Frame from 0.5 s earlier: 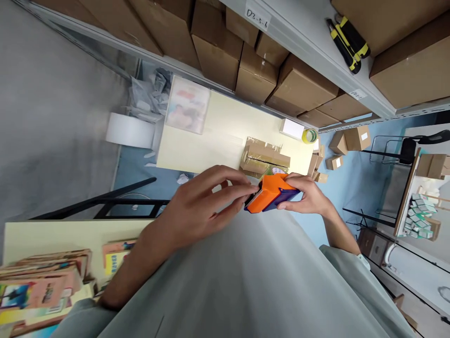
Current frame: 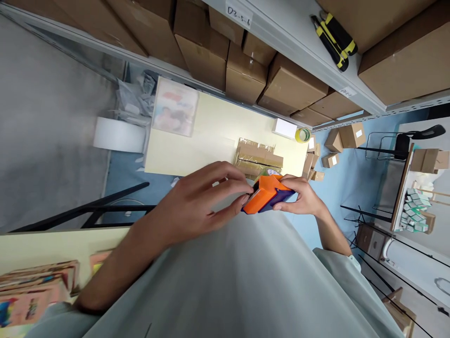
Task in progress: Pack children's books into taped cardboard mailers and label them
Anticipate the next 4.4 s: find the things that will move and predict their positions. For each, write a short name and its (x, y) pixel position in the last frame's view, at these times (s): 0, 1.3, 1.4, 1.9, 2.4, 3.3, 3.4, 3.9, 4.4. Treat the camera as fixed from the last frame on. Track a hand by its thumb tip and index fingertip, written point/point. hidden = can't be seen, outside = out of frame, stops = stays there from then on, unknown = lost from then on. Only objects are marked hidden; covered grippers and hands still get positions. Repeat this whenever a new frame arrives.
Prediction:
orange and blue tape dispenser: (267, 193) (271, 192) (270, 191) (267, 190) (265, 194) (272, 188) (273, 189) (268, 168) (270, 165)
left hand: (245, 195)/(251, 196) (245, 179)/(248, 180) (242, 180)/(245, 179) (243, 179)/(238, 175) (243, 189)/(231, 135) (237, 172)/(212, 134) (235, 170)/(212, 137) (224, 156)/(209, 140) (231, 156)/(220, 143)
right hand: (272, 210)/(283, 199) (278, 207)/(286, 197) (276, 207)/(288, 197) (270, 208)/(290, 199) (269, 218)/(279, 202) (273, 197)/(283, 194) (277, 197)/(286, 194) (269, 172)/(278, 175) (268, 168)/(281, 173)

